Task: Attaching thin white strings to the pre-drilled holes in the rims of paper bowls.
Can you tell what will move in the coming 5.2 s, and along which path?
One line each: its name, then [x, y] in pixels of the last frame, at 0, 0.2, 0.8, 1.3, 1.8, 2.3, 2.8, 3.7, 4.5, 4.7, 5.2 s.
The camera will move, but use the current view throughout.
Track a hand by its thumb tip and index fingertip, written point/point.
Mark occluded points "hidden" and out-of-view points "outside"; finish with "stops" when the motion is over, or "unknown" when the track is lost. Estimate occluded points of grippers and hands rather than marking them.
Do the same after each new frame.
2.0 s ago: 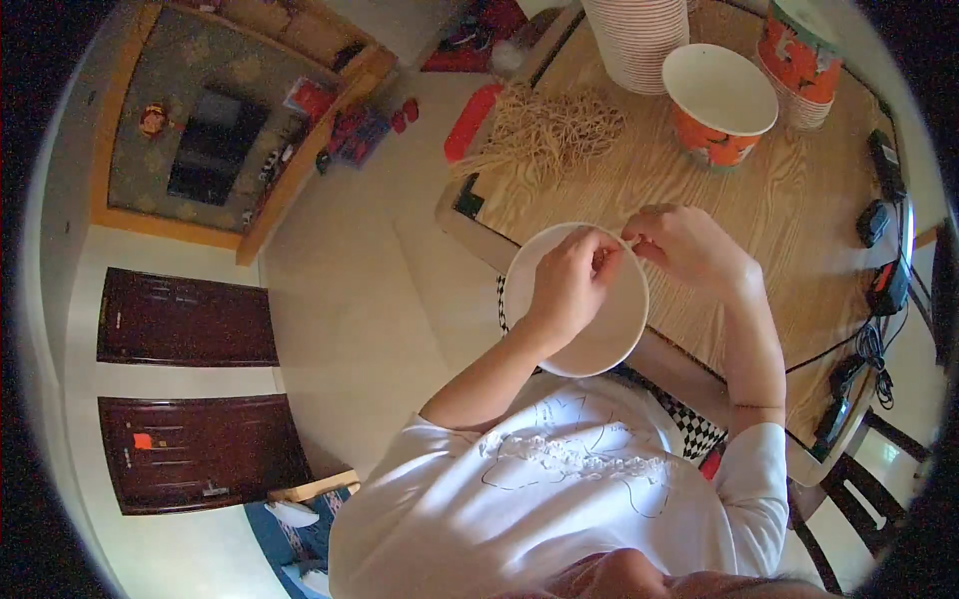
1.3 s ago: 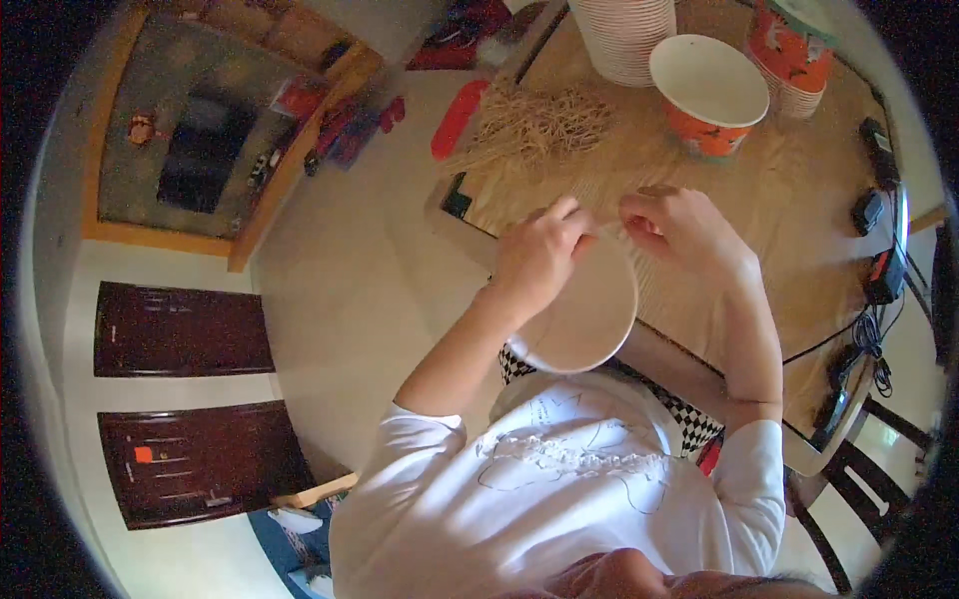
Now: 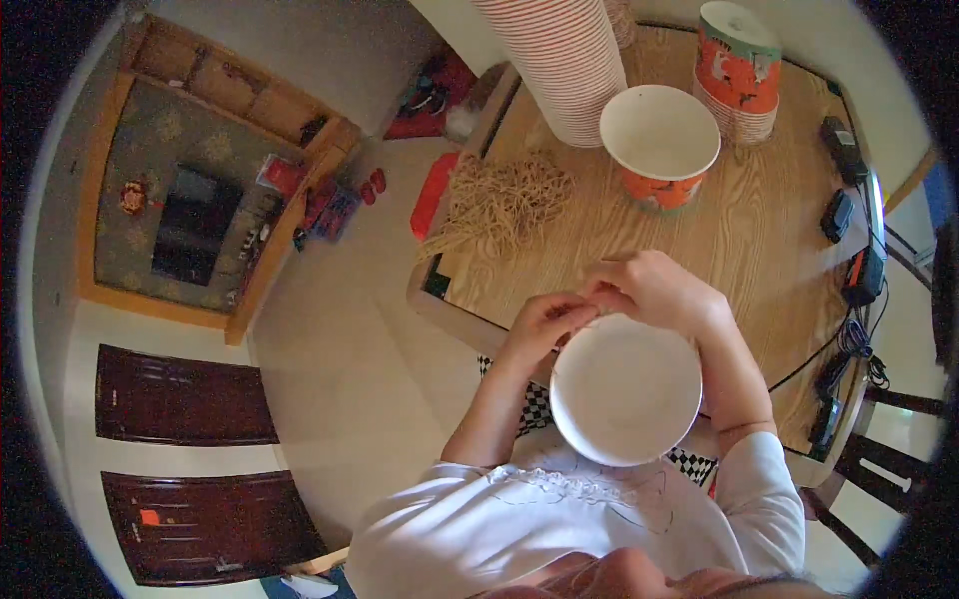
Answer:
thin pale string: [586, 308] [592, 301] [565, 328] [558, 343] [557, 352] stops
left hand: [591, 313]/[596, 314] [592, 306]/[596, 307] [586, 301]/[592, 302] [584, 303]/[586, 305] [562, 317]/[566, 313] [580, 315]/[579, 306] [570, 298]/[573, 293] [560, 298]/[577, 295] [576, 303]/[580, 296] stops

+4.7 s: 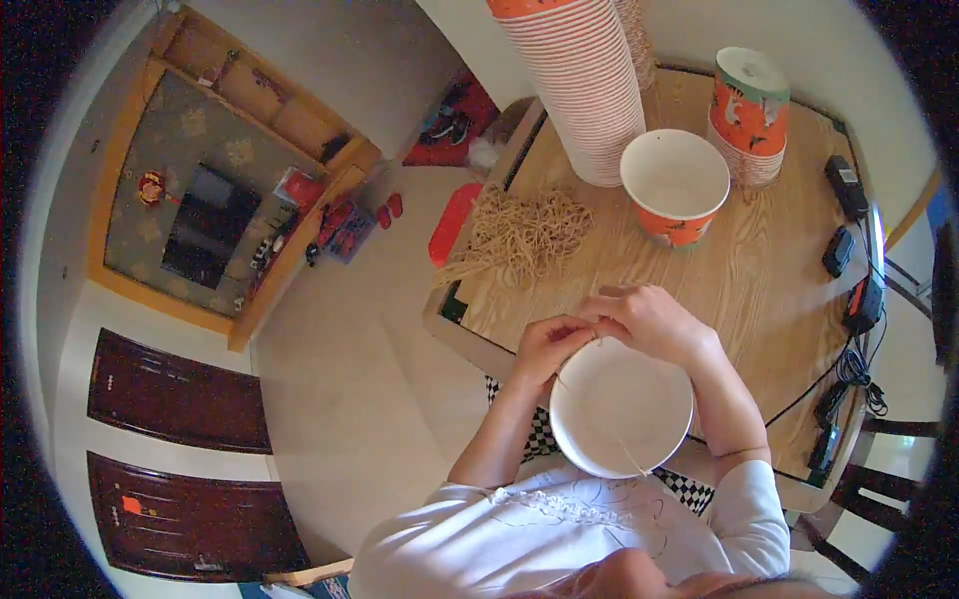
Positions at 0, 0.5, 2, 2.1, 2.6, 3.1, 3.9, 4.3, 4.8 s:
thin pale string: [565, 382] [565, 382] [579, 379] [579, 379] [582, 372] [583, 368] [584, 375] [585, 371] [587, 380]
left hand: [591, 333]/[593, 327] [586, 332]/[588, 325] [585, 345]/[578, 317] [585, 349]/[579, 321] [583, 338]/[574, 311] [587, 342]/[583, 332] [580, 341]/[574, 327] stops
right hand: [600, 327]/[598, 317] [601, 323]/[596, 314] [594, 349]/[594, 323] [596, 350]/[594, 323] [599, 340]/[596, 317] [597, 339]/[597, 314] [591, 345]/[595, 321] [593, 344]/[600, 330] [591, 336]/[591, 327]

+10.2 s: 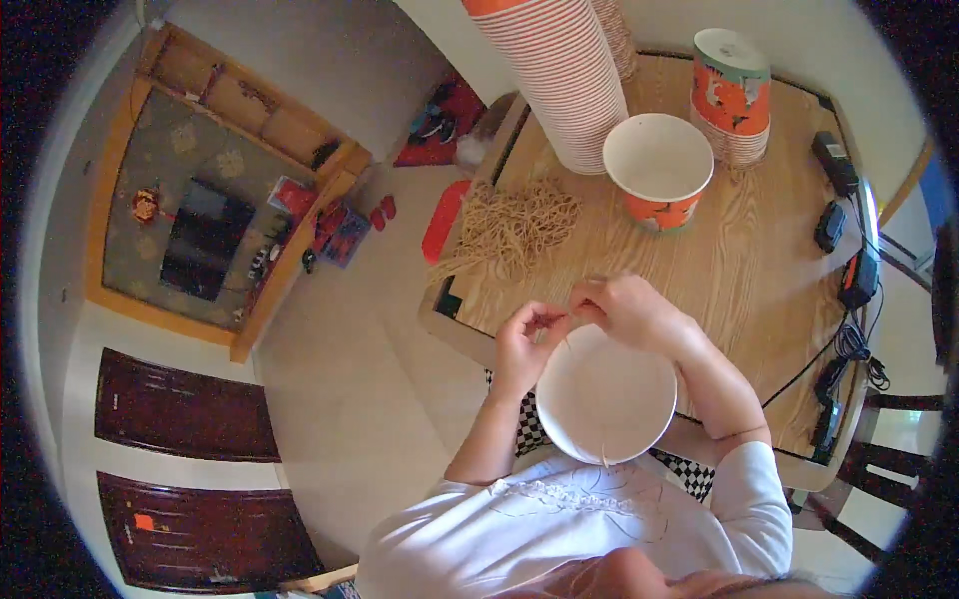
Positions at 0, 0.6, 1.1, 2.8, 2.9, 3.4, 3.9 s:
left hand: [563, 321]/[558, 314] [553, 317]/[551, 312] [563, 316]/[560, 311] [569, 309]/[568, 306] [573, 314]/[570, 309] [550, 316]/[548, 313] [586, 316]/[590, 319]
right hand: [585, 313]/[588, 306] [581, 311]/[583, 305] [582, 304]/[585, 296] [581, 307]/[584, 297] [583, 310]/[586, 300] [605, 301]/[605, 294] [601, 307]/[598, 304]

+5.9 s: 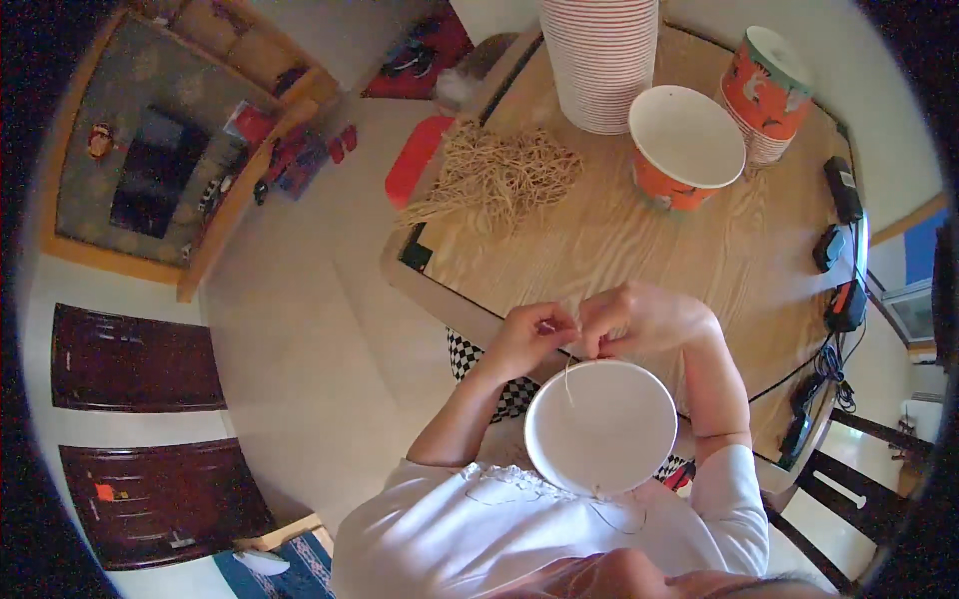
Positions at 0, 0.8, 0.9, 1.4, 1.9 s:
orange patterned paper bowl with white inside: [599, 428] [595, 419] [590, 426] [579, 446] [562, 351]
thin pale string: [568, 382] [557, 351] [558, 366] [576, 400] [598, 330]
left hand: [573, 334]/[571, 330] [542, 319]/[551, 309] [542, 323]/[554, 314] [562, 360]/[556, 311] [491, 365]/[499, 325]
right hand: [603, 361]/[599, 355] [625, 328]/[627, 312] [625, 345]/[629, 329] [595, 415]/[587, 404] [641, 326]/[638, 303]

